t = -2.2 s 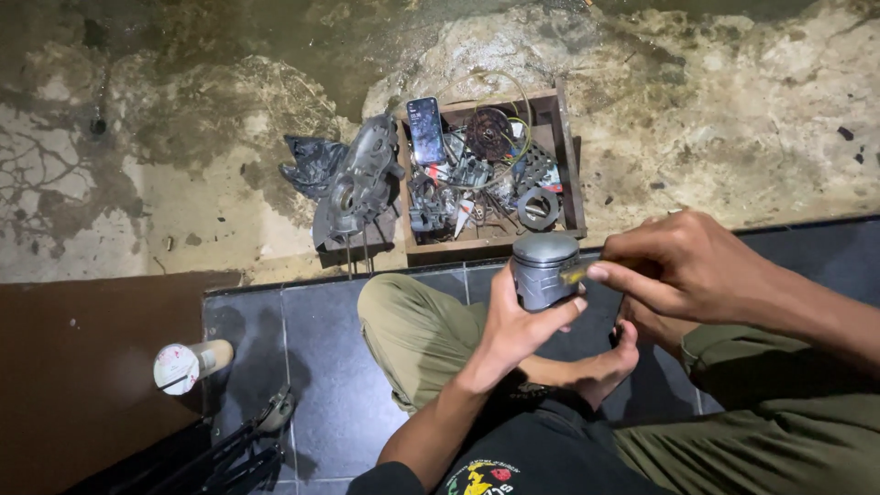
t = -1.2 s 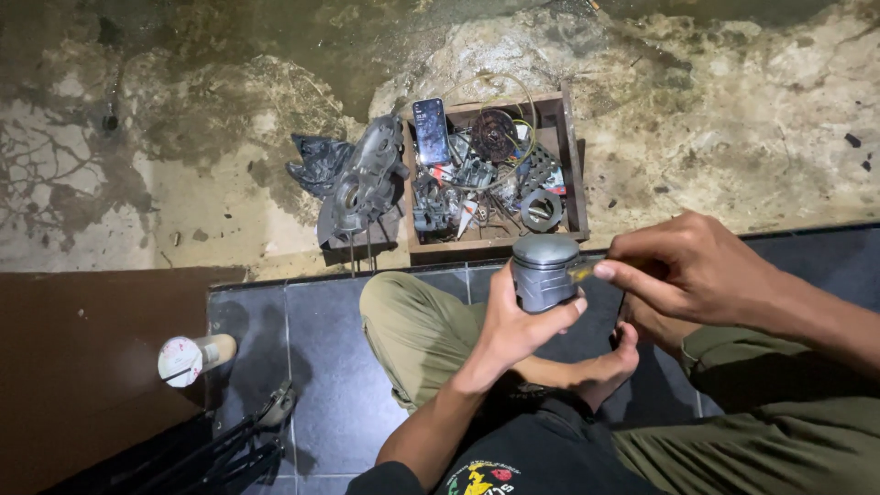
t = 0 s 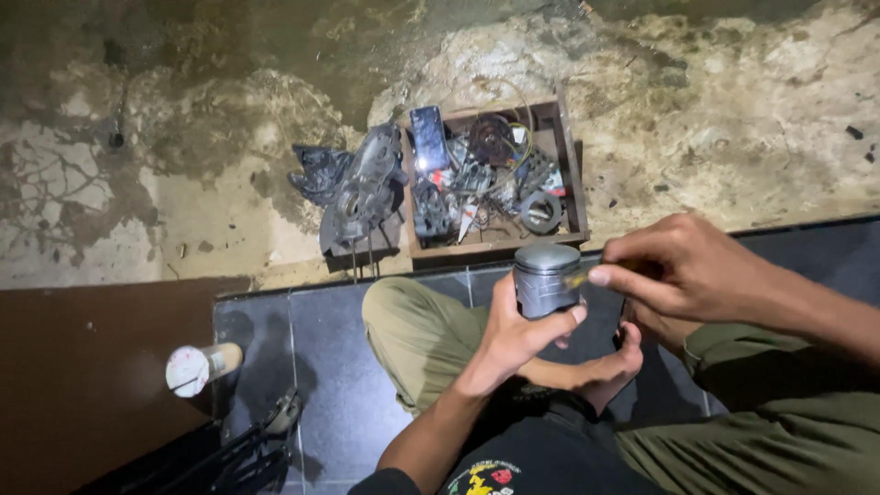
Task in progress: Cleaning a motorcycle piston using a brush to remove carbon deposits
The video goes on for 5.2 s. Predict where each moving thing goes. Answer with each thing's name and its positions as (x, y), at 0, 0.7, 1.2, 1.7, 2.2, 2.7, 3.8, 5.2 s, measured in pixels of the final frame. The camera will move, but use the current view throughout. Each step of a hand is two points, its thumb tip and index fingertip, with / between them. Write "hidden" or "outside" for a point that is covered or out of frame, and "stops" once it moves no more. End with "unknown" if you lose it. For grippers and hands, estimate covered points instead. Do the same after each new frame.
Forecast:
silver metal piston: (547, 279) (546, 278) (545, 276) (544, 279) (546, 282) (545, 289) stops
small yellow-handled brush: (591, 275) (594, 275) (600, 270) (599, 270) (605, 270) (611, 269) stops
left hand: (585, 312)/(574, 279) (585, 309)/(575, 277) (584, 308)/(575, 288) (584, 310)/(574, 288) (587, 316)/(580, 303) (582, 329)/(583, 303) (564, 345)/(589, 303) (584, 333)/(584, 305)
right hand: (596, 280)/(621, 292) (599, 278)/(631, 289) (604, 275)/(645, 288) (606, 276)/(640, 287) (613, 275)/(645, 289) stops

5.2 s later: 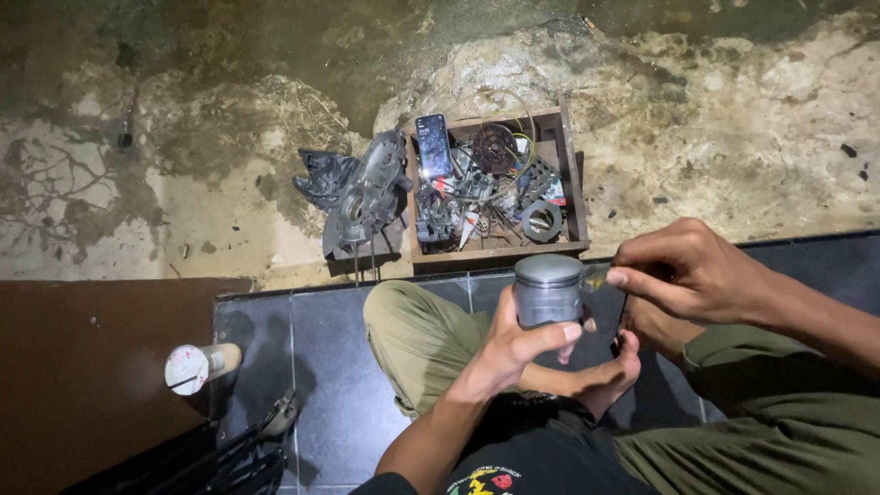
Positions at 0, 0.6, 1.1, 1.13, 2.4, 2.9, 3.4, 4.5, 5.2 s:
silver metal piston: (549, 293) (547, 290) (545, 291) (546, 291) (543, 283) (543, 267) (539, 260) (547, 295) (554, 300)
small yellow-handled brush: (609, 275) (609, 271) (609, 265) (608, 265) (604, 274) (600, 267) (590, 263) (610, 275) (619, 280)
left hand: (581, 331)/(581, 305) (588, 323)/(576, 303) (534, 297)/(558, 267) (534, 296)/(558, 266) (581, 299)/(547, 261) (579, 289)/(516, 244) (571, 283)/(503, 232) (556, 303)/(575, 288) (584, 324)/(580, 287)
right hand: (611, 280)/(635, 290) (611, 276)/(634, 286) (609, 270)/(638, 284) (610, 270)/(639, 283) (608, 277)/(648, 290) (602, 272)/(645, 289) (597, 272)/(632, 289) (614, 278)/(662, 287) (620, 282)/(646, 294)

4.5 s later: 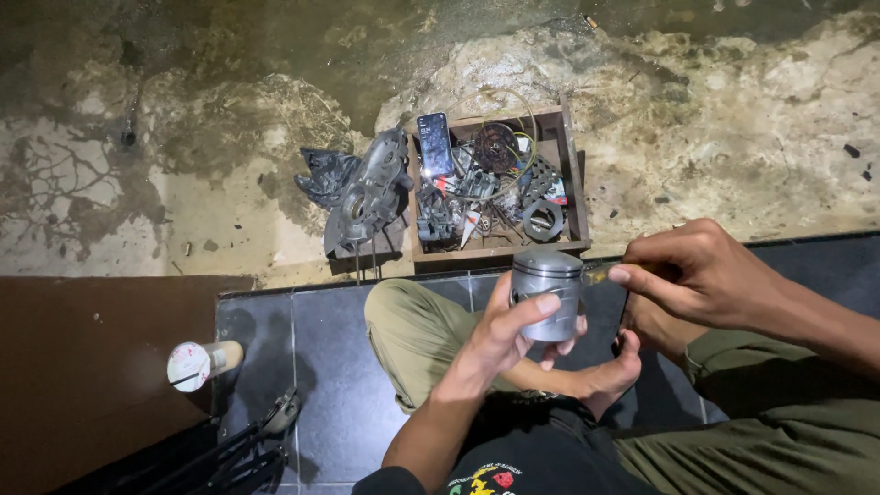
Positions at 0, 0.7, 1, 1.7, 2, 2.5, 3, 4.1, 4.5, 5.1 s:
silver metal piston: (547, 292) (554, 296) (555, 297) (555, 283) (546, 272) (538, 254) (537, 249) (548, 299) (552, 302) (554, 288)
small yellow-handled brush: (610, 272) (620, 278) (621, 277) (617, 280) (601, 276) (604, 261) (587, 254) (617, 278) stops
left hand: (557, 300)/(575, 286) (584, 320)/(580, 284) (587, 321)/(585, 283) (596, 302)/(565, 261) (587, 292)/(530, 249) (572, 275)/(506, 229) (570, 270)/(518, 249) (547, 317)/(587, 297) (559, 323)/(593, 298) (589, 318)/(576, 267)
right hand: (615, 275)/(662, 284) (621, 279)/(647, 292) (623, 280)/(652, 291) (619, 280)/(662, 293) (608, 280)/(641, 294) (593, 268)/(640, 289) (565, 253)/(618, 279) (619, 280)/(636, 290) (622, 283)/(638, 289) (619, 285)/(644, 295)

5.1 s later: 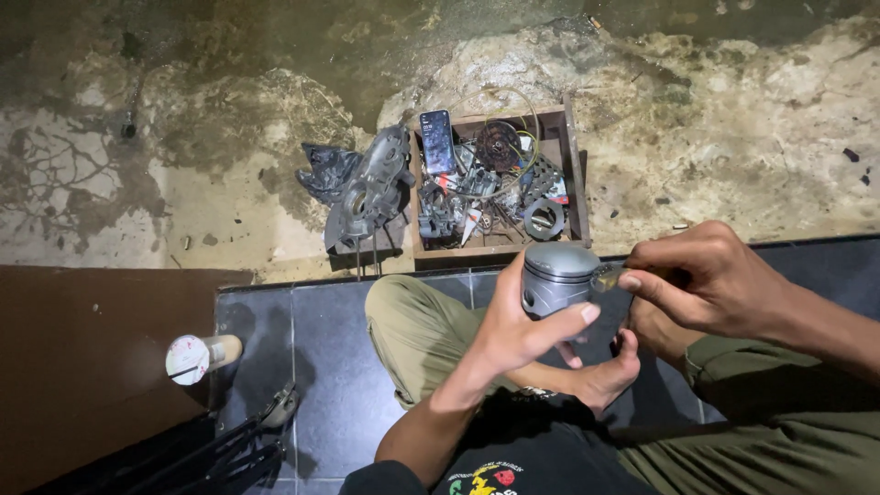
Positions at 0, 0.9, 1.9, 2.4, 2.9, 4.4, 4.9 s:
silver metal piston: (558, 282) (543, 274) (559, 282) (558, 260) (544, 293) (546, 275) (553, 276)
small yellow-handled brush: (622, 278) (639, 265) (622, 278) (603, 274) (626, 279) (599, 280) (618, 259)
left hand: (594, 311)/(580, 262) (550, 285)/(577, 276) (593, 313)/(588, 266) (601, 290)/(549, 246) (565, 315)/(582, 297) (583, 300)/(545, 263) (583, 293)/(567, 261)
right hand: (623, 279)/(648, 290) (640, 268)/(671, 288) (624, 281)/(651, 296) (602, 282)/(630, 293) (629, 282)/(663, 297) (599, 284)/(649, 298) (620, 262)/(660, 284)

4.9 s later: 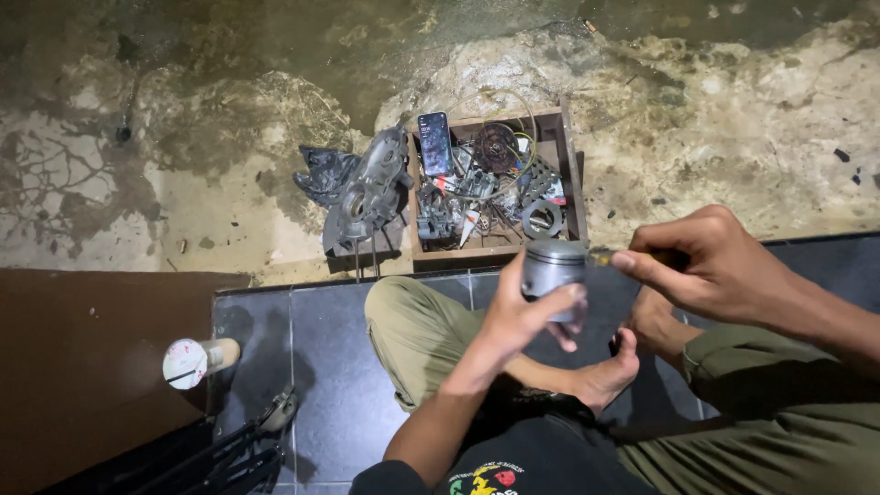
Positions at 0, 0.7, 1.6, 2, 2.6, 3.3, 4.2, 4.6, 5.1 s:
silver metal piston: (554, 275) (554, 293) (547, 275) (549, 274) (550, 275) (550, 277) (547, 277) (530, 272) (545, 283)
small yellow-handled brush: (619, 257) (619, 274) (615, 265) (617, 265) (617, 266) (622, 265) (617, 265) (600, 252) (606, 263)
left hand: (584, 292)/(568, 260) (571, 310)/(594, 288) (574, 290)/(572, 270) (576, 289)/(574, 272) (577, 289)/(575, 274) (577, 292)/(576, 272) (573, 292)/(575, 275) (550, 280)/(558, 274) (567, 295)/(582, 282)
right hand: (621, 260)/(661, 282) (619, 275)/(652, 290) (600, 268)/(652, 280) (602, 268)/(650, 281) (604, 270)/(645, 285) (609, 269)/(646, 284) (608, 270)/(645, 285) (601, 258)/(630, 282) (604, 261)/(650, 282)

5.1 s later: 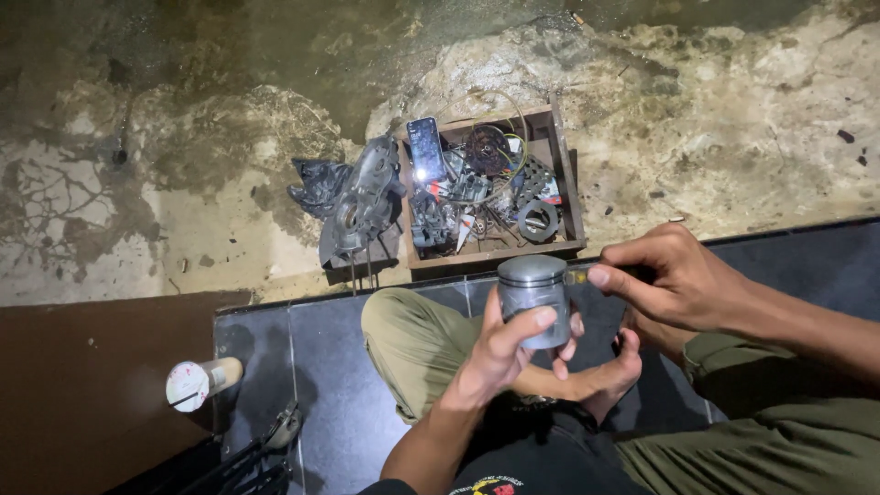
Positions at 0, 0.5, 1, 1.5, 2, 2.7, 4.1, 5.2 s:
silver metal piston: (533, 298) (532, 303) (546, 299) (537, 305) (541, 307) (542, 306) (541, 307) (553, 318)
small yellow-handled brush: (594, 275) (595, 281) (594, 298) (599, 286) (601, 286) (605, 284) (600, 287) (616, 292)
left hand: (554, 311)/(572, 295) (557, 320)/(563, 297) (566, 316)/(568, 288) (565, 320)/(574, 298) (572, 324)/(578, 297) (568, 326)/(571, 298) (569, 322)/(582, 300) (573, 336)/(593, 314)
right hand: (592, 274)/(640, 293) (592, 281)/(627, 295) (593, 294)/(634, 304) (595, 286)/(638, 301) (601, 286)/(644, 299) (604, 286)/(652, 296) (601, 289)/(641, 300) (615, 288)/(659, 298)

